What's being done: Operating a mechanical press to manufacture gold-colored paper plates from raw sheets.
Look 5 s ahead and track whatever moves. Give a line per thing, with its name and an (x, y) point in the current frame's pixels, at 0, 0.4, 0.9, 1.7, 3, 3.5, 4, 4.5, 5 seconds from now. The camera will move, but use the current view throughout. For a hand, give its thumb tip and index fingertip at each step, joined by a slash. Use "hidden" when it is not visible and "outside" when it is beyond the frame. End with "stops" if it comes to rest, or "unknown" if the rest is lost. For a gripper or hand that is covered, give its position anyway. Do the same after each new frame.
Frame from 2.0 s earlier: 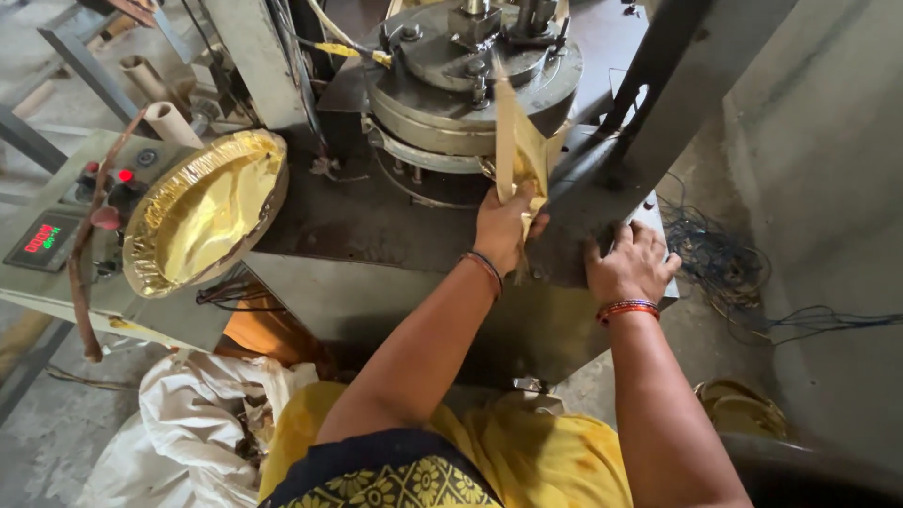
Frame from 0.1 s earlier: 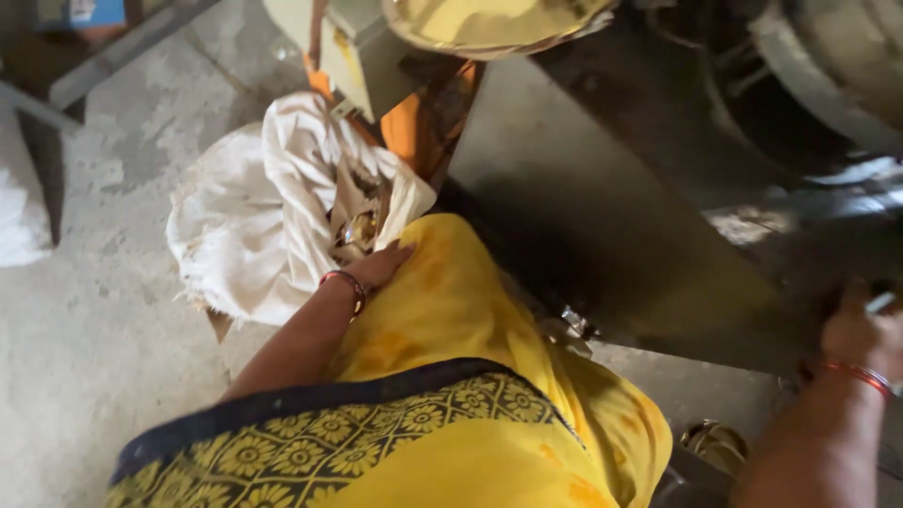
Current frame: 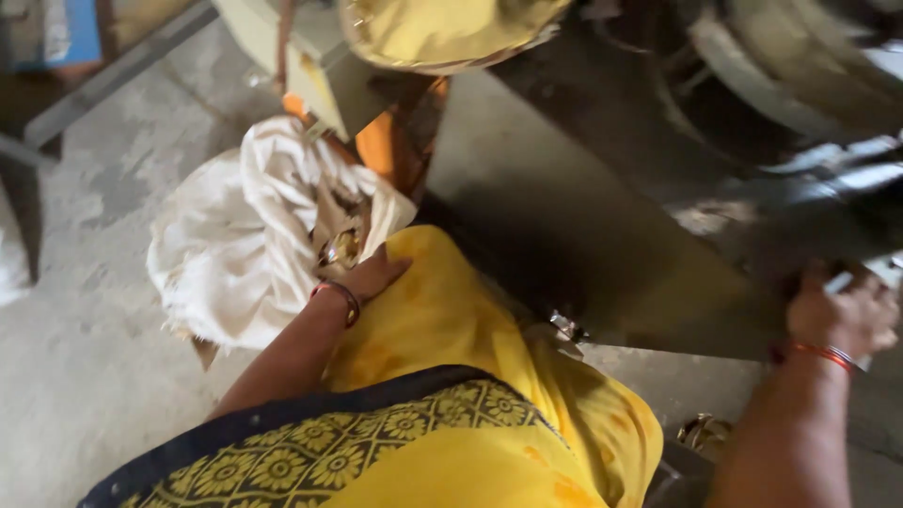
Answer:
left hand: (411, 260)/(393, 246) (633, 498)/(709, 462) (793, 472)/(863, 420) (820, 156)/(821, 140) (493, 86)/(490, 49) (607, 78)/(602, 87) (594, 70)/(596, 83) stops

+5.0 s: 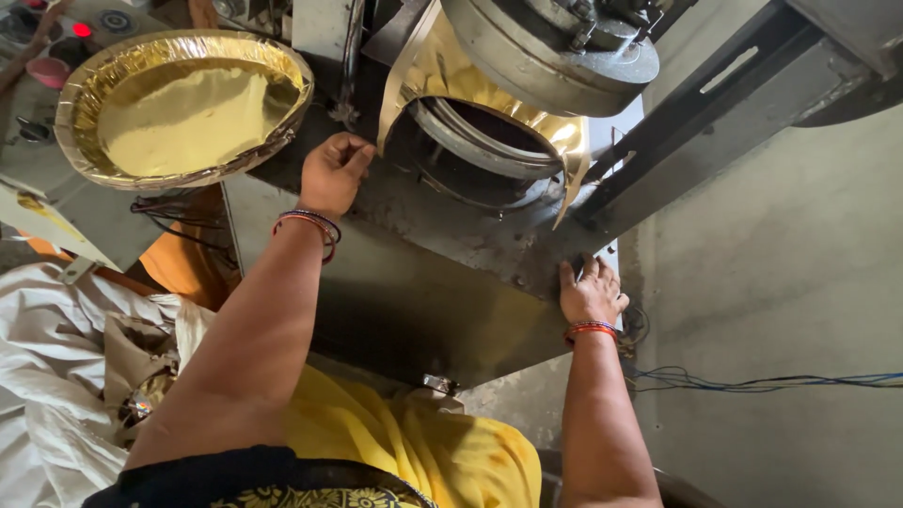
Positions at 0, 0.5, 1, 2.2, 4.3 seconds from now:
left hand: (371, 147)/(372, 152) (368, 150)/(370, 154) (368, 152)/(369, 155) (376, 145)/(376, 149) (234, 349)/(225, 356)
right hand: (565, 265)/(591, 253) (565, 262)/(591, 251) (565, 261)/(590, 249) (567, 263)/(595, 252) (575, 249)/(600, 234)

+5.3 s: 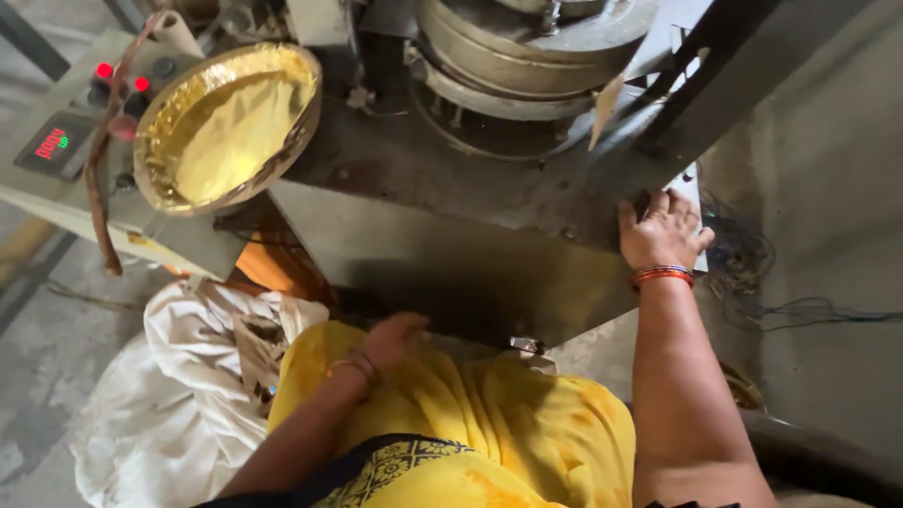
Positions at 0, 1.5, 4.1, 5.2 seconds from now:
crinkled gold paper plate: hidden (520, 43) (236, 327) (212, 362)
left hand: (427, 337)/(425, 322) (475, 259)/(490, 247) (259, 377)/(254, 375) (240, 397)/(248, 381)

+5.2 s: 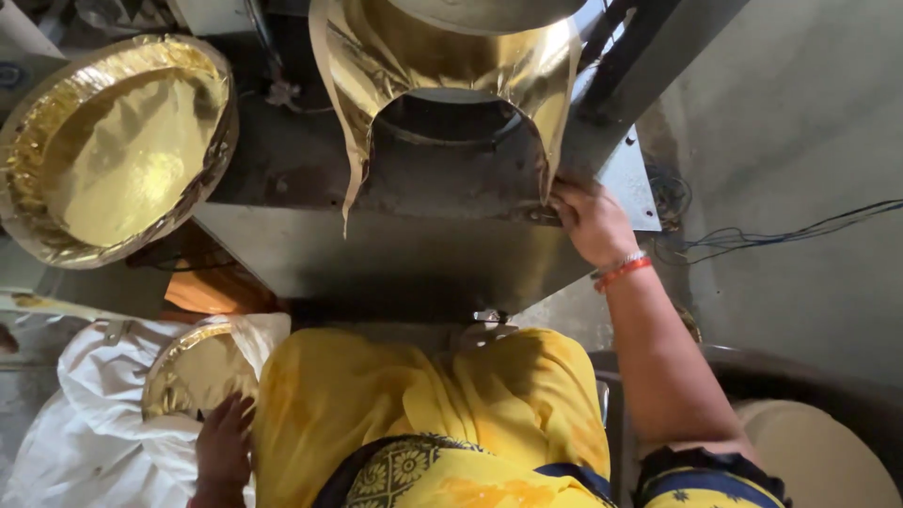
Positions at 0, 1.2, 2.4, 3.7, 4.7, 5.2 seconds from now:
gold foil paper offcut: (444, 63) (444, 63) (444, 63) (494, 91) (243, 397) hidden
left hand: (239, 405)/(242, 389) (222, 384)/(174, 381) (374, 105)/(320, 44) (501, 131)/(504, 134) (266, 422)/(234, 403) (247, 352)/(256, 346)
right hand: (557, 204)/(551, 186) (487, 297)/(483, 285) (578, 165)/(607, 155) (577, 164)/(605, 152) unknown

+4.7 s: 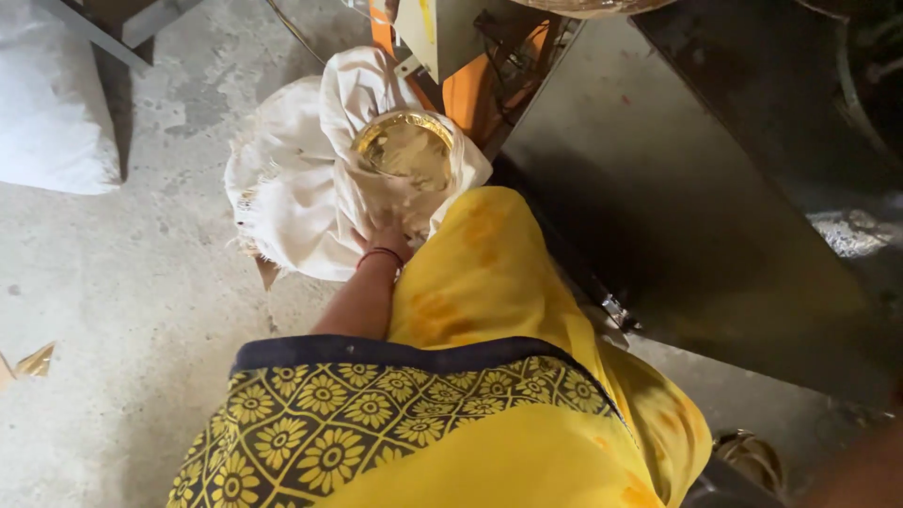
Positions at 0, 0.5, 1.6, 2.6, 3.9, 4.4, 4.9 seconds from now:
stack of gold paper plates: (593, 7) (593, 7) (593, 7) (593, 7) outside (623, 180) (717, 397)
gold paper plate: hidden hidden outside (747, 350) outside (647, 170) (739, 385)
left hand: (411, 245)/(401, 210) (469, 189)/(470, 188) outside (643, 282)/(625, 282) (612, 56)/outside (537, 244)/(573, 207) (657, 372)/(722, 339)

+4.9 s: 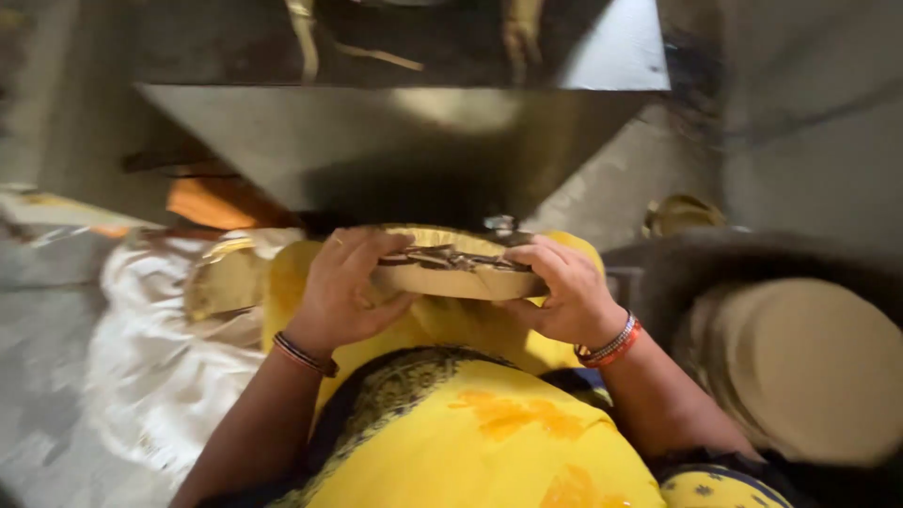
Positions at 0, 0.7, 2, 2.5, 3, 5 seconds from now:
stack of gold paper plates: (451, 268) (854, 303) hidden hidden hidden hidden
gold foil paper offcut: (519, 31) (519, 31) (519, 31) outside outside (286, 345)
left hand: (406, 292)/(401, 237) (388, 240)/(391, 214) (362, 24)/outside outside (380, 31)/(373, 16) (241, 428)/(184, 455)
right hand: (500, 304)/(505, 250) outside (610, 167)/(629, 134) (577, 65)/(595, 43) (564, 56)/(592, 24) unknown

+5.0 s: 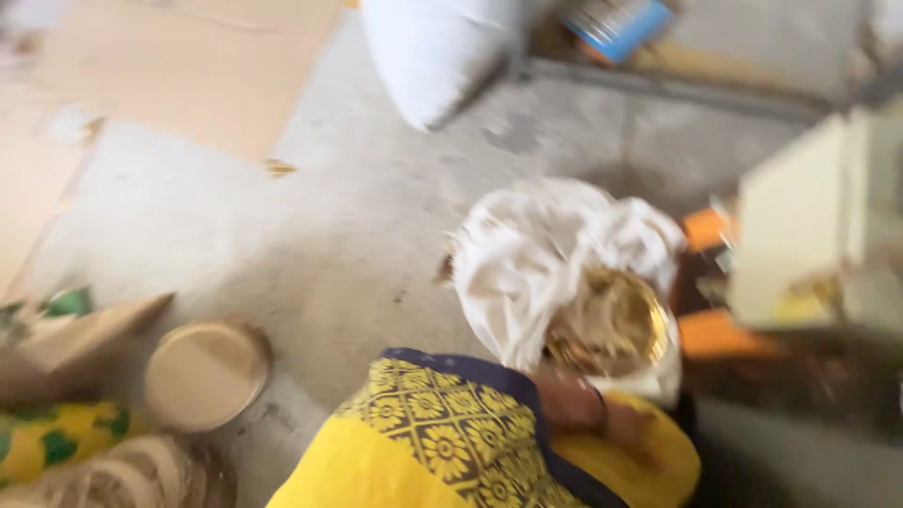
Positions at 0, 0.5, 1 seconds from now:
left hand: (545, 323)/(536, 273) (608, 387)/(571, 339) unknown

